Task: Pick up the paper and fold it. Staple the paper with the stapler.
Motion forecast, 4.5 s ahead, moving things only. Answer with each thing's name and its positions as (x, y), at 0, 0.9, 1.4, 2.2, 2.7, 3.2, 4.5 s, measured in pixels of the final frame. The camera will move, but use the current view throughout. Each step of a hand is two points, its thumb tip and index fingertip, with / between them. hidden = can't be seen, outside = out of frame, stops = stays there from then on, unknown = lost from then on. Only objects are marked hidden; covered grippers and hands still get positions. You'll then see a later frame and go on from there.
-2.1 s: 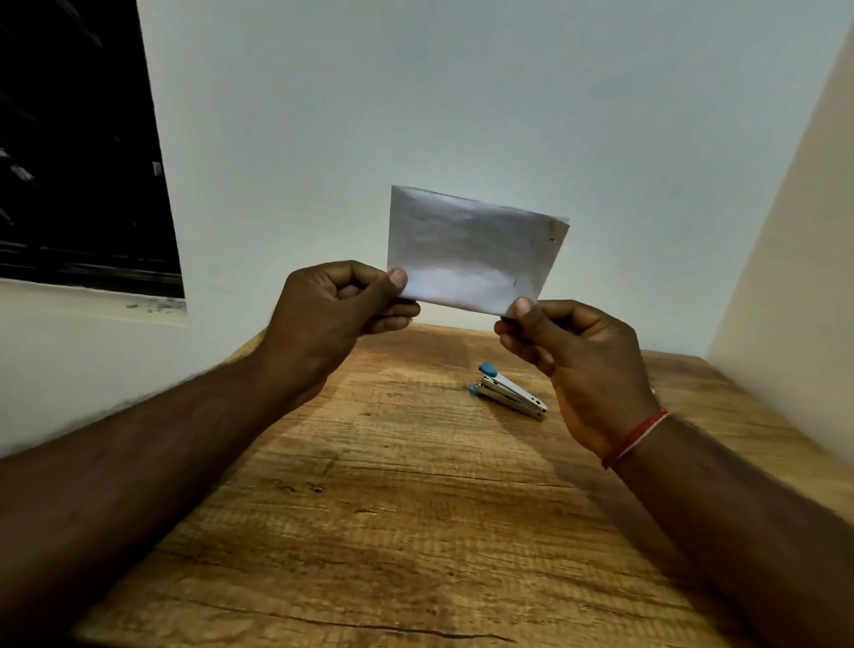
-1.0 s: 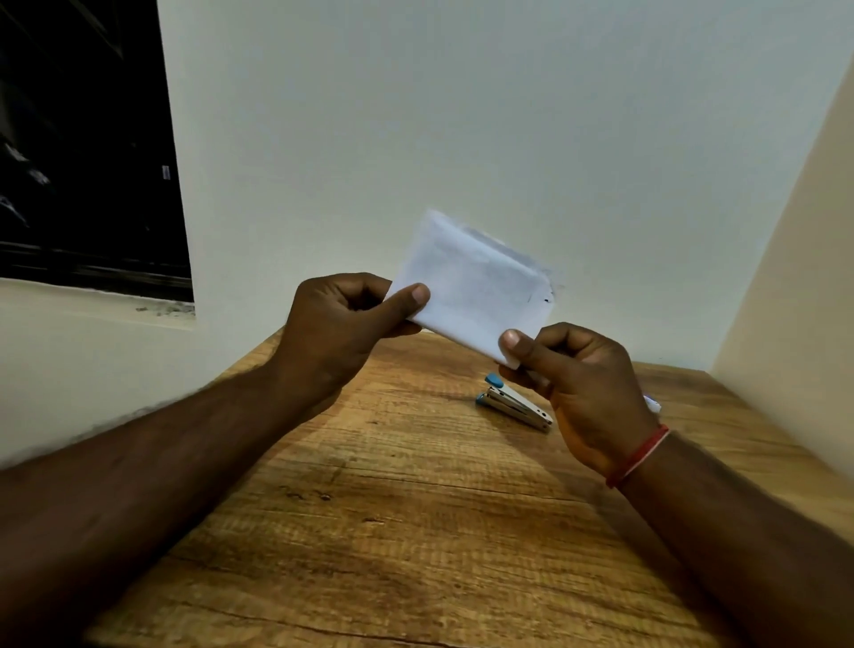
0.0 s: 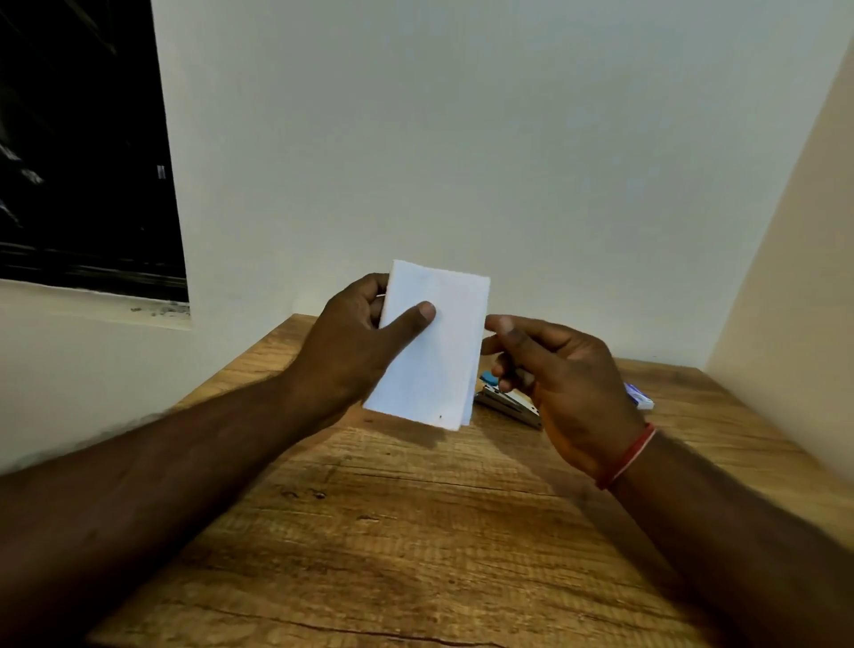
folded white paper: (430, 345) (432, 390) (424, 392) (429, 369) (439, 358) (471, 377) (406, 329)
left hand: (425, 304)/(410, 286) (449, 330)/(452, 343) (452, 331)/(445, 342) (428, 301)/(424, 304) (436, 312)/(438, 309) (461, 338)/(460, 336) (399, 326)/(401, 303)
right hand: (507, 329)/(489, 329) (498, 346)/(479, 309) (502, 343)/(477, 313) (504, 337)/(497, 338) (499, 335)/(497, 337) (510, 321)/(506, 322) (486, 419)/(501, 409)

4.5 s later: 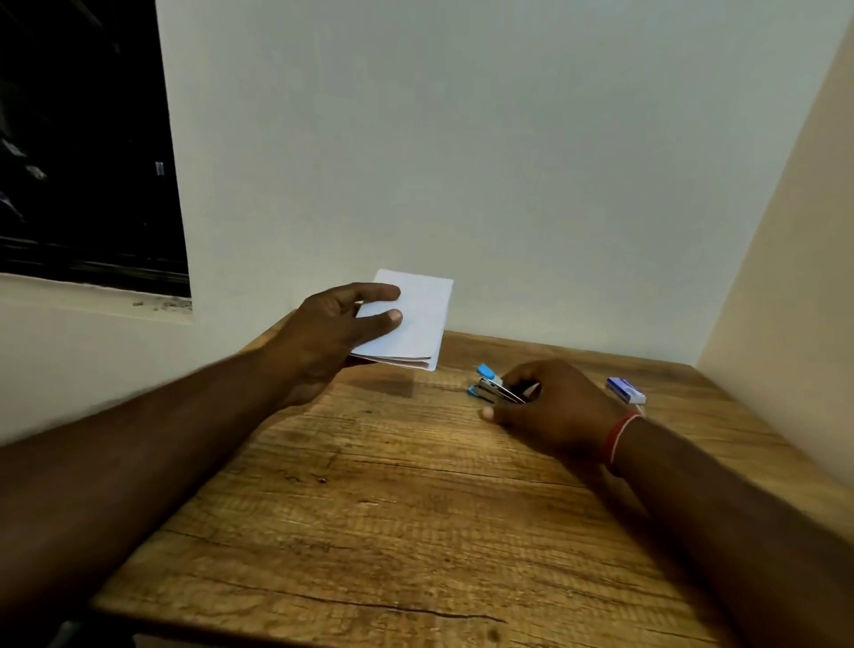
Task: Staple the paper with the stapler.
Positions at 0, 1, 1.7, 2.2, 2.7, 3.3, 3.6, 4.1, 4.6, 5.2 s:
folded white paper: (404, 321) (405, 312) (424, 316) (436, 315) (436, 329) (436, 343) (439, 349) (440, 353) (439, 346) (437, 341)
blue and silver stapler: (502, 390) (514, 367) (470, 373) (469, 368) (509, 333) (504, 336) (505, 339) (502, 344) (515, 333) (503, 348)
left hand: (398, 317)/(400, 295) (407, 327)/(392, 292) (424, 333)/(413, 297) (432, 337)/(424, 293) (435, 350)/(438, 275) (418, 325)/(421, 314) (427, 334)/(428, 319) (427, 336)/(432, 323) (434, 344)/(418, 318) (420, 326)/(420, 312)
right hand: (482, 409)/(498, 400) (474, 393)/(498, 377) (458, 372)/(452, 368) (459, 379)/(453, 360) (496, 340)/(496, 321) (477, 356)/(488, 312) (479, 358)/(484, 316) (482, 358)/(484, 320) (495, 344)/(494, 314) (479, 353)/(480, 337)

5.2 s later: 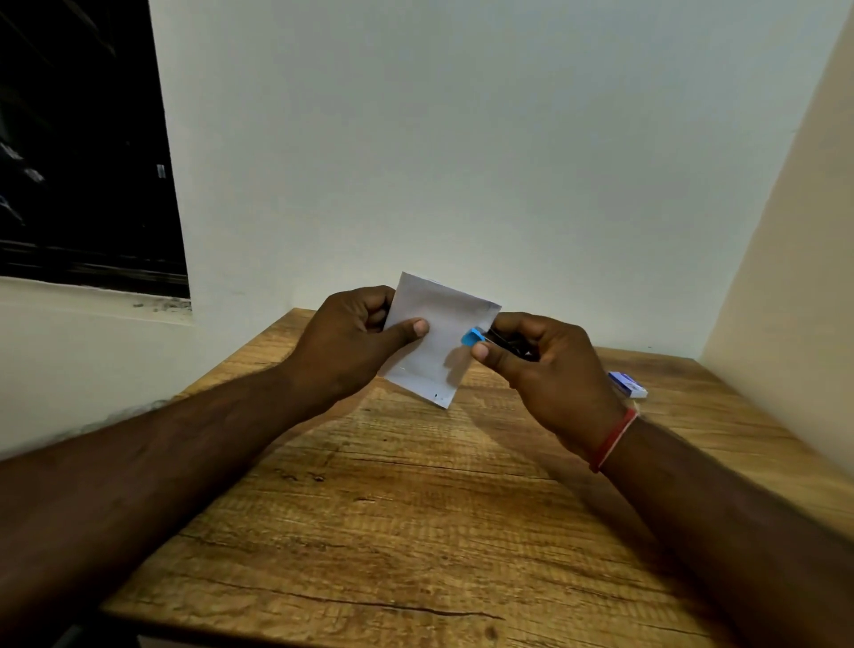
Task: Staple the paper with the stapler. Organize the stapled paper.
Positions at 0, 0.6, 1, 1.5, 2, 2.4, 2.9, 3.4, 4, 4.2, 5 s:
folded white paper: (435, 338) (436, 334) (438, 336) (438, 331) (425, 328) (439, 352) (438, 357) (435, 352) (435, 357) (435, 358) (438, 369)
blue and silver stapler: (499, 343) (500, 346) (502, 345) (496, 344) (498, 395) stops
left hand: (418, 324)/(418, 309) (422, 315)/(421, 304) (425, 317)/(425, 304) (422, 321)/(413, 312) (415, 310)/(388, 275) (441, 333)/(422, 312) (462, 324)/(442, 322) (458, 321)/(452, 317) (461, 318)/(453, 316) stops
right hand: (477, 349)/(478, 333) (481, 353)/(484, 344) (479, 352)/(486, 343) (484, 344)/(483, 332) (472, 403)/(481, 376) (482, 336)/(471, 323) (462, 345)/(451, 319) (467, 338)/(455, 323) (473, 340)/(464, 322) (472, 341)/(464, 323) (484, 318)/(473, 327)

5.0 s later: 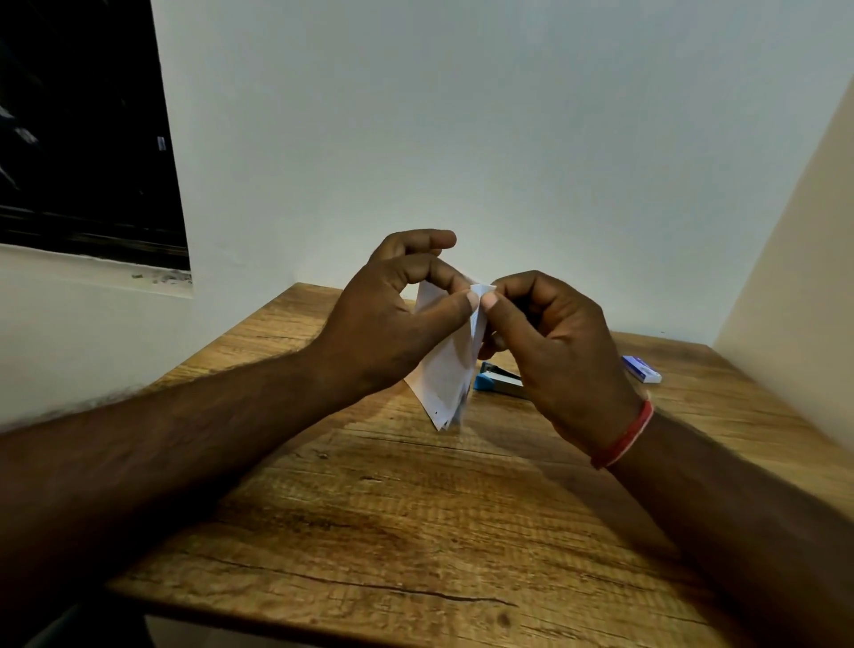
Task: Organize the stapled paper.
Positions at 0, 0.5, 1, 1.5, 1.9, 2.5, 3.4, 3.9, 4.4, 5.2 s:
folded white paper: (447, 350) (470, 341) (471, 334) (467, 334) (460, 309) (476, 273) (463, 265) (481, 269) (483, 265) (494, 267)
blue and silver stapler: (506, 382) (506, 382) (506, 382) (506, 382) (506, 382) (506, 382) (488, 353) (484, 346) (490, 341) (499, 340)
left hand: (472, 293)/(470, 293) (477, 310)/(475, 309) (461, 306)/(465, 309) (458, 296)/(462, 306) (465, 322)/(447, 311) (452, 324)/(445, 294) (433, 308)/(425, 284) (447, 317)/(435, 288) (449, 313)/(438, 288) (442, 321)/(437, 293)
right hand: (497, 298)/(484, 307) (503, 294)/(491, 303) (480, 316)/(477, 320) (495, 308)/(482, 319) (514, 297)/(498, 303) (516, 300)/(513, 309) (483, 340)/(477, 347) (485, 334)/(469, 332) (484, 326)/(479, 332) (491, 323)/(489, 330)

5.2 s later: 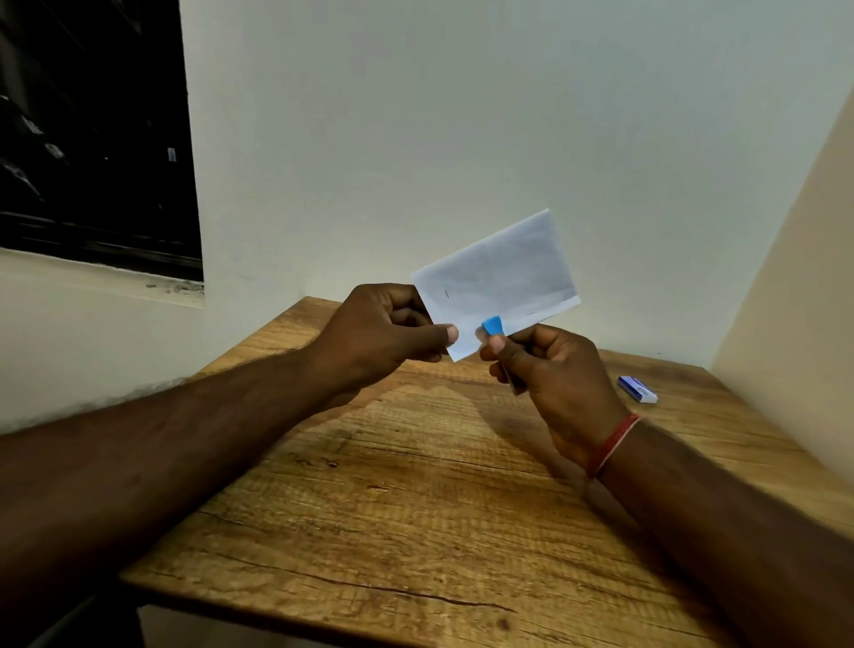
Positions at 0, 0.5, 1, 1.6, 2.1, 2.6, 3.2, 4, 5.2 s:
folded white paper: (499, 283) (509, 280) (517, 287) (516, 280) (516, 279) (512, 282) (489, 278) (484, 321) (478, 371)
blue and silver stapler: (504, 354) (483, 369) (487, 359) (482, 360) (479, 359) (475, 361) (524, 385) (516, 392) (516, 392)
left hand: (448, 334)/(444, 307) (451, 333)/(443, 315) (454, 332)/(446, 309) (456, 332)/(449, 310) (456, 333)/(448, 309) (452, 325)/(446, 314) (441, 324)/(433, 302) (425, 270)/(421, 324) (458, 336)/(444, 345)
right hand: (495, 337)/(493, 344) (476, 360)/(471, 357) (484, 355)/(480, 350) (484, 358)/(478, 350) (482, 360)/(480, 353) (480, 357)/(477, 358) (509, 398)/(516, 381) (534, 313)/(530, 307) (512, 312)/(503, 341)

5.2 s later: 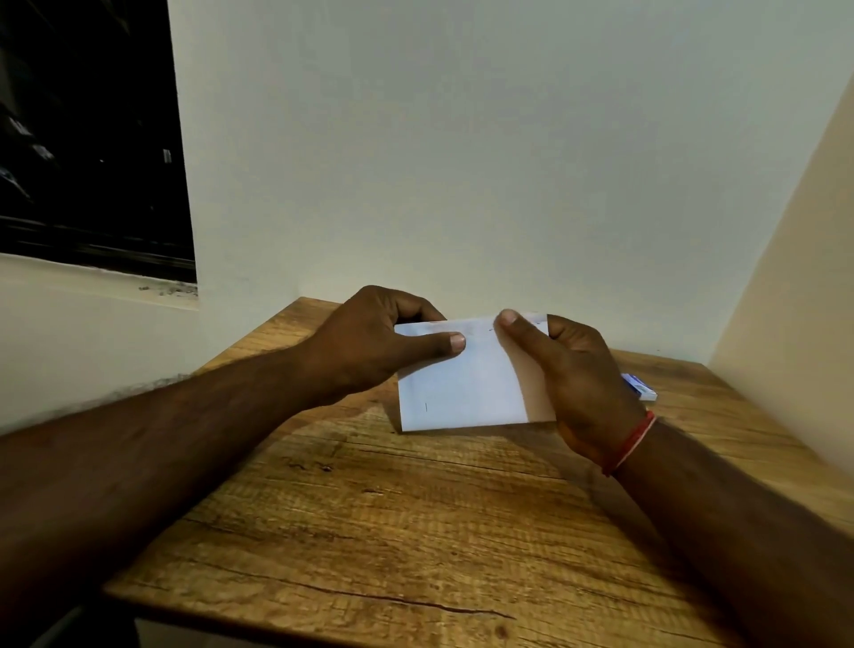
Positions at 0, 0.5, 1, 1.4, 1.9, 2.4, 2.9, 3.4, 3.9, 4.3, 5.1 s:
folded white paper: (474, 373) (476, 356) (473, 349) (469, 352) (466, 347) (453, 358) (458, 364) (475, 351) (479, 346) (471, 330) (477, 335)
left hand: (453, 338)/(440, 347) (433, 317)/(435, 316) (406, 272)/(434, 313) (451, 328)/(454, 335) (451, 306)/(454, 341) (460, 288)/(462, 313) (469, 317)/(475, 319) (449, 319)/(458, 326) (446, 332)/(458, 338) (461, 331)/(458, 335) (462, 343)/(460, 357)
right hand: (507, 314)/(498, 343) (543, 299)/(517, 322) (496, 348)/(498, 324) (489, 352)/(493, 339) (487, 342)/(498, 274) (470, 355)/(492, 255) (479, 353)/(490, 262) (503, 330)/(503, 273) (503, 325)/(521, 268) (477, 319)/(473, 351) (476, 336)/(477, 362)

